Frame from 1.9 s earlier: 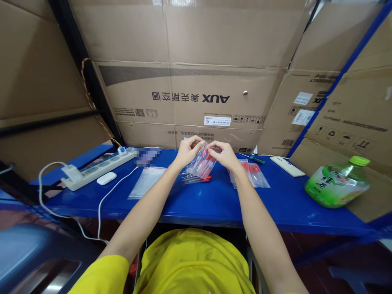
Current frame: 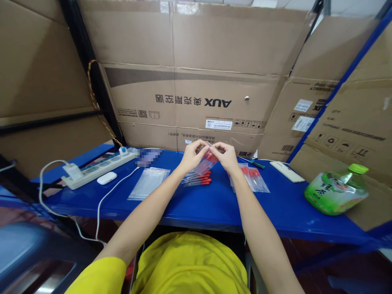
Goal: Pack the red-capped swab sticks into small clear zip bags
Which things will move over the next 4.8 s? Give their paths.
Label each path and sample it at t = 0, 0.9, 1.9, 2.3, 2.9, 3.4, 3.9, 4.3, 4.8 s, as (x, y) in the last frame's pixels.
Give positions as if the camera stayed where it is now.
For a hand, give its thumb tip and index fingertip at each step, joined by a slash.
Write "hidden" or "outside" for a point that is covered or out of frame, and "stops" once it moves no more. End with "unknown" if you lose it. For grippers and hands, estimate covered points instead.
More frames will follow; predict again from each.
clear zip bag of red-capped sticks: (204, 163) (201, 157) (202, 158) (201, 158) (202, 160) (201, 157) (226, 157) (252, 177) (255, 179)
left hand: (210, 147)/(209, 149) (205, 142)/(204, 146) (206, 145)/(205, 146) (209, 147)/(208, 151) (207, 144)/(205, 148) (200, 139)/(202, 143) (204, 147)/(206, 149) (209, 153)/(212, 154) (192, 141)/(196, 142)
right hand: (209, 148)/(211, 151) (210, 148)/(211, 151) (212, 147)/(214, 150) (209, 149)/(210, 151) (208, 148)/(210, 150) (209, 148)/(209, 150) (233, 144)/(232, 146) (256, 164)/(260, 166) (202, 156)/(200, 157)

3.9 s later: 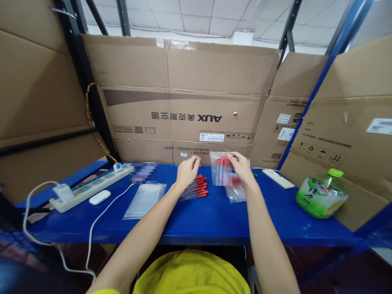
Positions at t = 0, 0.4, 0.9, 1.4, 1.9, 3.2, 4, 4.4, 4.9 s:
clear zip bag of red-capped sticks: (221, 168) (247, 186) (251, 189) stops
small clear zip bag: (145, 201) (145, 201) (145, 201) (156, 195) (166, 189) (191, 165) (199, 165) (199, 162) (195, 161)
left hand: (200, 159)/(202, 161) (205, 165)/(208, 166) (188, 155)/(191, 155) (158, 150)/(163, 150) (163, 149)/(167, 150) (194, 161)/(194, 167) (197, 164)/(196, 167) (200, 165)/(200, 169) (184, 153)/(185, 156)
right hand: (227, 156)/(226, 158) (249, 173)/(253, 175) (198, 169)/(196, 169) unknown

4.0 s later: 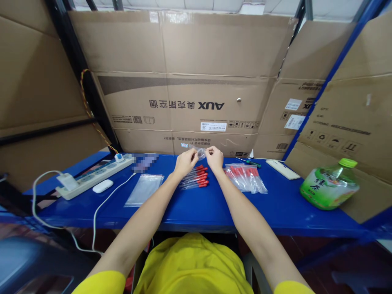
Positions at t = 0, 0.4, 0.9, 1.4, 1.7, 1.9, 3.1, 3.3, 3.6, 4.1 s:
small clear zip bag: (198, 155) (198, 152) (194, 150) (193, 152) (189, 149) (185, 150) (172, 153) (171, 153) (169, 153) (177, 152)
red-capped swab stick: hidden hidden hidden hidden hidden hidden (195, 169) (195, 167) (193, 152) (182, 155)
left hand: (197, 154)/(197, 157) (200, 155)/(200, 159) (184, 143)/(185, 146) (182, 141)/(182, 146) (180, 140)/(190, 143) (185, 143)/(192, 143) (171, 146)/(173, 148) (170, 146)/(172, 148) (166, 146)/(170, 147) (179, 146)/(182, 146)
right hand: (206, 151)/(205, 152) (204, 153)/(201, 149) (200, 152)/(203, 142) (203, 149)/(204, 150) (201, 150)/(203, 151) (197, 155)/(198, 154) (204, 168)/(205, 168) (204, 162)/(204, 162) (202, 151)/(204, 153) (189, 161)/(187, 160)

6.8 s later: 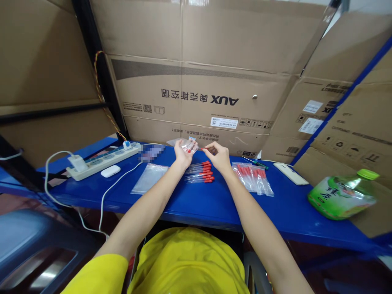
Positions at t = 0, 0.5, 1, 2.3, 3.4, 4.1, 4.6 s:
red-capped swab stick: hidden hidden hidden (199, 163) (188, 149) hidden hidden
left hand: (182, 139)/(187, 137) (190, 140)/(195, 138) (193, 142)/(198, 140) (174, 141)/(179, 139) (185, 142)/(191, 139) (192, 143)/(194, 141) (185, 142)/(187, 141)
right hand: (203, 150)/(205, 150) (201, 153)/(200, 152) (202, 152)/(202, 153) (211, 161)/(212, 160) (197, 156)/(196, 154) (197, 154)/(195, 154) (208, 161)/(212, 163)

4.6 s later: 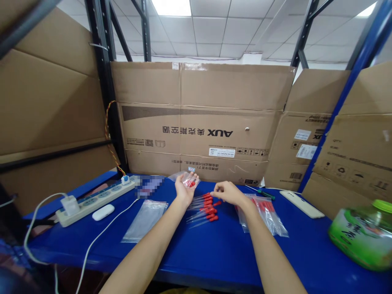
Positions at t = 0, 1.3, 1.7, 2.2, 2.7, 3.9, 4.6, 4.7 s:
small clear zip bag: (184, 179) (185, 179) (186, 179) (191, 179) (194, 180) stops
red-capped swab stick: (203, 196) (208, 180) (203, 180) (195, 180) (195, 181) hidden hidden hidden
left hand: (186, 175)/(187, 173) (184, 174)/(187, 171) (184, 173)/(189, 170) (190, 174)/(196, 170) (191, 174)/(200, 171) (197, 175)/(206, 170) stops
right hand: (210, 194)/(214, 197) (214, 183)/(213, 185) (208, 182)/(208, 184) (206, 182)/(206, 179) (204, 184)/(201, 180) (205, 181)/(208, 184) (205, 181)/(213, 186) (205, 181)/(212, 185)

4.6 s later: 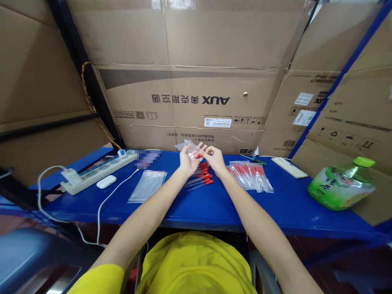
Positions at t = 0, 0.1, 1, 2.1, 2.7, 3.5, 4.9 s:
small clear zip bag: (190, 150) (191, 151) (180, 150) (184, 150) (186, 149) (187, 149) (203, 149)
red-capped swab stick: hidden hidden (195, 166) (184, 151) hidden hidden hidden
left hand: (191, 145)/(200, 141) (191, 145)/(199, 141) (175, 144)/(184, 139) (185, 145)/(195, 142) (188, 145)/(197, 141) (191, 147)/(193, 141) (196, 144)/(193, 142)
right hand: (199, 150)/(207, 155) (199, 150)/(207, 154) (205, 166)/(206, 165) (191, 158)/(188, 155) (192, 157)/(190, 155) (192, 156)/(192, 155) (214, 142)/(216, 148)

